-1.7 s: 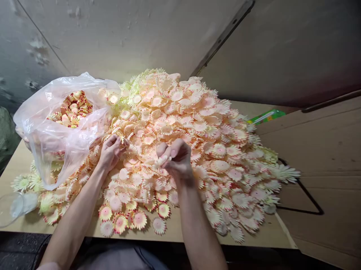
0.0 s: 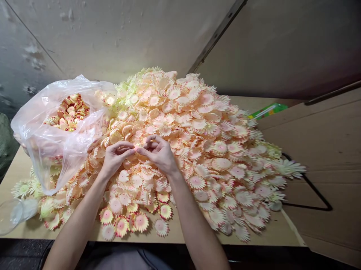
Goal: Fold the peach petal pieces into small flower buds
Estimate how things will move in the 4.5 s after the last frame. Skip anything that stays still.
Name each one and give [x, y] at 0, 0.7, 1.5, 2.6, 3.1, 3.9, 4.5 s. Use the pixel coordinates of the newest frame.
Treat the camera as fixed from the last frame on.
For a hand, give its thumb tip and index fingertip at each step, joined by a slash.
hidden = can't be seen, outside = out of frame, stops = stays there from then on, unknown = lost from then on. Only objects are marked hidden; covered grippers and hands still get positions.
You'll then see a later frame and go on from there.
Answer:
right hand: [136, 152]/[145, 144] [134, 151]/[144, 146] [140, 155]/[151, 153] [138, 147]/[141, 142] [134, 148]/[144, 144] [135, 149]/[144, 144] [136, 153]/[138, 143]

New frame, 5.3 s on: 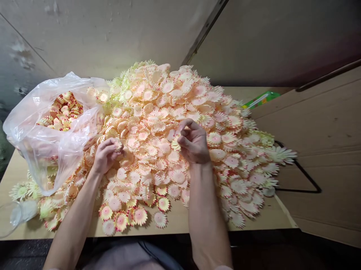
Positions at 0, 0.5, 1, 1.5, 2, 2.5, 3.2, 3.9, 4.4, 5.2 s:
red-tipped yellow and peach petal stack: [161, 190] [161, 190] [161, 190] [161, 190] [161, 190] [161, 190] [170, 172] [129, 150] [124, 146] [125, 143]
red-tipped yellow petal stack: [164, 203] [164, 203] [164, 203] [164, 203] [164, 203] [164, 203] [163, 187] [161, 169] [162, 177] [164, 187]
left hand: [121, 147]/[119, 149] [127, 144]/[120, 141] [127, 143]/[120, 141] [126, 143]/[120, 141] [126, 143]/[120, 140] [140, 177]/[140, 148] [137, 155]/[129, 132] [136, 161]/[134, 145] [130, 153]/[130, 150] [127, 149]/[123, 143]
right hand: [172, 139]/[175, 133] [144, 143]/[145, 138] [145, 149]/[143, 138] [163, 201]/[169, 207] [152, 200]/[151, 184] [161, 147]/[152, 142] [171, 179]/[173, 170] [150, 179]/[159, 165] [160, 200]/[158, 189] [126, 141]/[128, 140]

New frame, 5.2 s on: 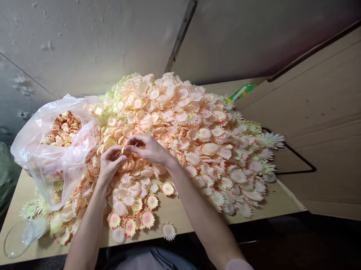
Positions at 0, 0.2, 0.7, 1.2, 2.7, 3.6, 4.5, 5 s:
left hand: [127, 156]/[123, 150] [121, 153]/[121, 150] [121, 150]/[121, 150] [122, 152]/[115, 149] [122, 152]/[121, 147] stops

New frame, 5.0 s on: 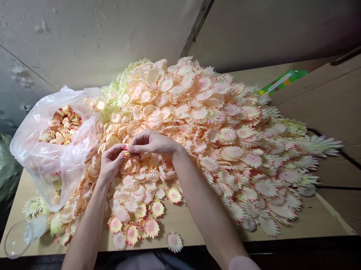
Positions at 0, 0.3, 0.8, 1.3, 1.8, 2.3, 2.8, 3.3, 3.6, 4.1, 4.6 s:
left hand: [126, 154]/[124, 147] [119, 149]/[123, 148] [120, 147]/[117, 150] [120, 147]/[117, 153] [121, 152]/[128, 149] [127, 152]/[122, 151] [123, 149]/[126, 148] [129, 153]/[126, 153] [130, 152]/[129, 152] [125, 150]/[126, 152] [129, 153]/[127, 153]
right hand: [129, 152]/[131, 155] [128, 151]/[130, 152] [132, 152]/[136, 153] [138, 150]/[140, 150] [125, 149]/[127, 145] [133, 133]/[132, 130] [132, 139]/[135, 131] [123, 151]/[129, 141] [118, 148]/[123, 143] [128, 148]/[129, 138] [120, 150]/[126, 143]

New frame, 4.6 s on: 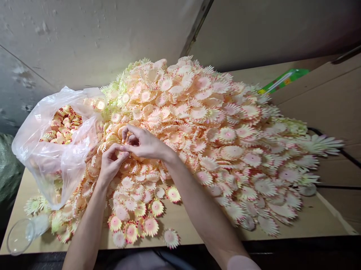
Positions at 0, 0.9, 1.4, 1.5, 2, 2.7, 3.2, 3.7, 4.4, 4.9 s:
left hand: [129, 153]/[127, 153] [128, 150]/[126, 150] [129, 151]/[127, 153] [127, 151]/[127, 153] [125, 148]/[126, 148] [126, 150]/[125, 154] [125, 148]/[123, 156] [115, 147]/[121, 153] [119, 147]/[128, 147] [120, 149]/[127, 138]
right hand: [120, 149]/[125, 142] [132, 148]/[127, 142] [135, 152]/[127, 142] [135, 144]/[130, 140] [128, 153]/[124, 146] [129, 150]/[126, 146] [128, 143]/[129, 144] [129, 148]/[130, 152] [131, 148]/[129, 149] [126, 148]/[120, 149]

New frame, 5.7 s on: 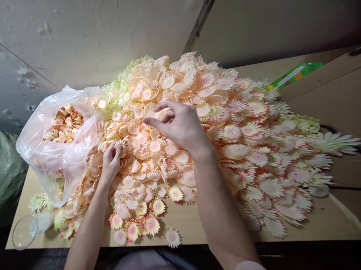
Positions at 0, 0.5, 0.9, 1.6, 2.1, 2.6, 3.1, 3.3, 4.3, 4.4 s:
red-tipped yellow and peach petal stack: [117, 145] [123, 148] [118, 151] [121, 153] [122, 148] [121, 151] [122, 149] [117, 150] [123, 146] [123, 145]
left hand: [121, 146]/[122, 152] [124, 148]/[122, 154] [121, 146]/[114, 144] [131, 153]/[124, 156] [124, 149]/[124, 157] [122, 149]/[125, 161] [123, 147]/[123, 152] [122, 145]/[120, 152] [127, 149]/[123, 156] [125, 148]/[122, 158]
right hand: [144, 121]/[150, 116] [128, 152]/[123, 143] [127, 153]/[120, 145] [124, 147]/[125, 149] [128, 148]/[123, 147] [128, 153]/[122, 143] [129, 152]/[127, 143] [137, 156]/[136, 147] [127, 149]/[123, 141] [127, 150]/[124, 141]

